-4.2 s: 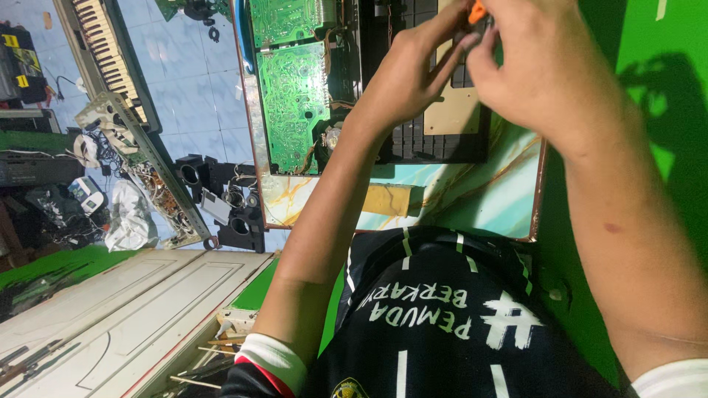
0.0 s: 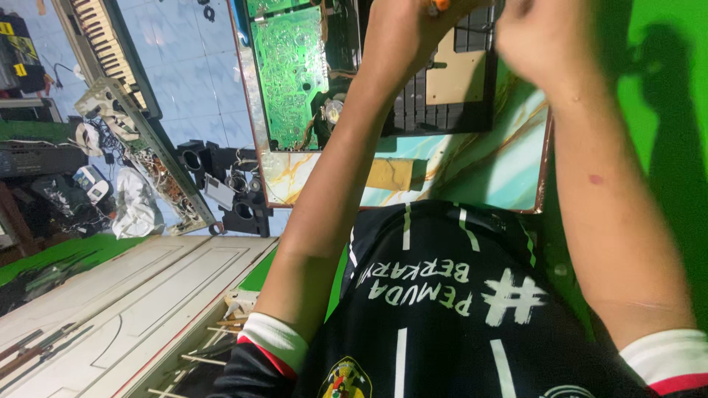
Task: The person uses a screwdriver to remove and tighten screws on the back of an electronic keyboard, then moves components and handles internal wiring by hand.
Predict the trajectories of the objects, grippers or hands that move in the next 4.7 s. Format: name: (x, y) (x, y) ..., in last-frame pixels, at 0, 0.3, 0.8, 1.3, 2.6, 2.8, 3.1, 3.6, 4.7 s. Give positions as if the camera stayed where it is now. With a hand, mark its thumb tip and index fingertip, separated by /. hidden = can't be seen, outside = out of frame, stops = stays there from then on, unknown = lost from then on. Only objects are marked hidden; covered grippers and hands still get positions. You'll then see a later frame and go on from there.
orange and black screwdriver: (440, 4) (474, 3) (517, 21) (516, 15) (591, 148) (585, 156) (571, 170) (567, 177) (618, 14)
left hand: (466, 9)/outside (481, 48)/outside (426, 102)/(423, 86) (399, 123)/(397, 112) (433, 156)/(426, 147) (444, 163)/(443, 156) (441, 173)/(450, 156) (439, 168)/(444, 154) (445, 43)/outside
right hand: (499, 13)/outside (463, 28)/(456, 15) (474, 31)/(468, 32) (477, 33)/(469, 31) (508, 147)/(502, 142) (510, 148)/(507, 149) (508, 164)/(504, 161) (507, 168)/(506, 161) (484, 9)/(482, 6)

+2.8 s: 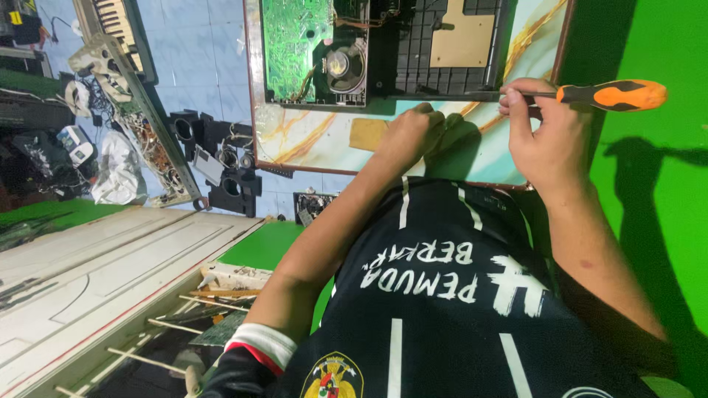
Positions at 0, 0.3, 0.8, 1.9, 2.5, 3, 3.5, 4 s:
orange and black screwdriver: (586, 95) (571, 112) (566, 120) outside outside outside outside outside
left hand: (442, 123)/(441, 116) (437, 137)/(448, 120) (436, 131)/(443, 116) outside outside outside outside outside
right hand: (512, 87)/(509, 91) (508, 106)/(504, 104) (507, 109)/(506, 104) outside outside outside outside outside

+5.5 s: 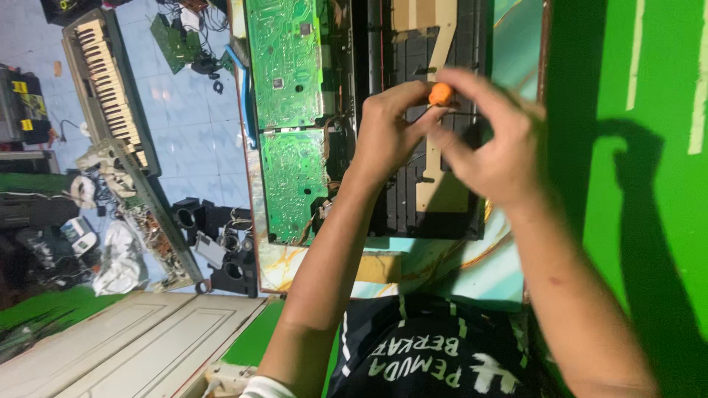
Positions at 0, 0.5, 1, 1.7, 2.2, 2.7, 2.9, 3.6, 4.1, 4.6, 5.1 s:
orange and black screwdriver: (440, 95) (434, 107) (446, 106) (455, 97) (455, 102) (470, 113) (461, 115) (463, 107) (475, 151) (492, 209) (498, 303)
left hand: (444, 113)/(440, 86) (442, 120)/(443, 95) (440, 118)/(441, 91) (448, 116)/(446, 86) (448, 123)/(448, 84) (448, 132)/(446, 96) (451, 128)/(453, 94) (441, 108)/(435, 90) (442, 136)/(433, 100) (437, 250)/(425, 217) (427, 294)/(428, 287)
right hand: (442, 105)/(446, 71) (430, 111)/(426, 78) (443, 118)/(438, 70) (437, 113)/(449, 69) (443, 112)/(452, 90) (441, 113)/(455, 92) (431, 128)/(455, 89) (463, 121)/(470, 93) (452, 119)/(458, 111) (485, 223)/(490, 208) (485, 313)/(492, 307)

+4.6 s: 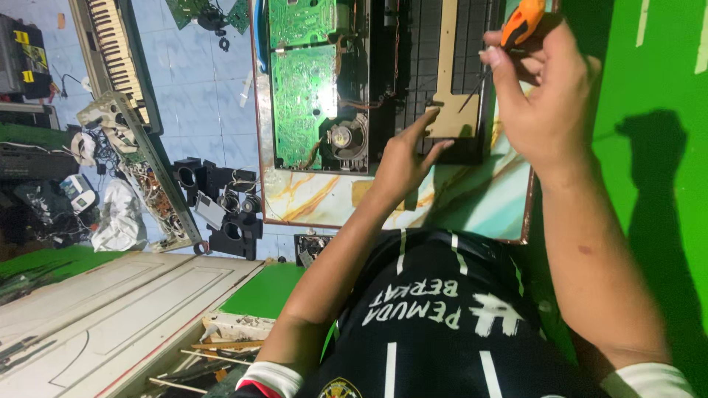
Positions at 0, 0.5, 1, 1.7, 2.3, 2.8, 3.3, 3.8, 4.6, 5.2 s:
orange and black screwdriver: (512, 36) (513, 121) (470, 166) (482, 168) (494, 187) (530, 149) (588, 33) outside outside outside
left hand: (446, 144)/(437, 110) (433, 195)/(434, 192) (430, 197)/(427, 183) (418, 183)/(424, 170) (439, 214)/(453, 192) (414, 173)/(428, 146) (438, 68)/(438, 47) outside stops
right hand: (503, 57)/(510, 35) (499, 137)/(506, 127) (467, 179)/(478, 164) (481, 181)/(491, 172) (459, 201)/(458, 190) (442, 157)/(440, 148) (469, 45)/(467, 43) outside outside outside

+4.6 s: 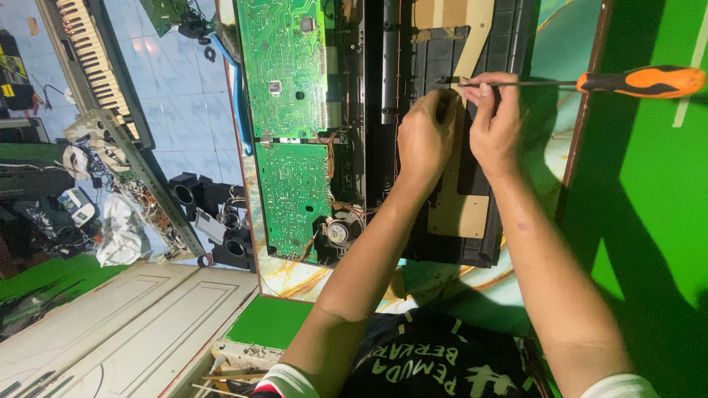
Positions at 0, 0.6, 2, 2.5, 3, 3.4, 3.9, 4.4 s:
orange and black screwdriver: (595, 83) (551, 109) (517, 66) (501, 81) (465, 92) (484, 92) (500, 77) (493, 66)
left hand: (454, 102)/(448, 97) (456, 104)/(450, 96) (448, 95)/(443, 87) (495, 100)/(508, 56) (476, 100)/(465, 67) (482, 104)/(494, 59) (490, 94)/(495, 52) (485, 93)/(483, 60)
right hand: (485, 83)/(481, 78) (476, 89)/(477, 81) (469, 86)/(471, 85) (509, 87)/(504, 63) (466, 105)/(464, 59) (475, 110)/(486, 52) (479, 85)/(492, 35) (494, 91)/(511, 61)

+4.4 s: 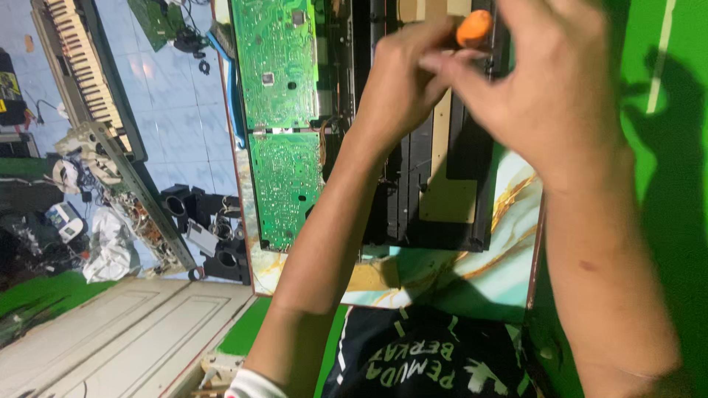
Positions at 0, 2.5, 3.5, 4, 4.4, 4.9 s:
orange and black screwdriver: (471, 30) (469, 54) (536, 339) (537, 362) (551, 369) (536, 380)
left hand: (465, 57)/(462, 25) (448, 92)/(412, 42) (402, 283)/(402, 272) (417, 303)/(421, 281) (419, 279)/(425, 266) (440, 344)/(436, 326)
right hand: (471, 38)/(484, 4) (457, 72)/(451, 71) (441, 317)/(441, 313) (474, 351)/(472, 344) (493, 364)/(495, 357) (472, 370)/(471, 361)

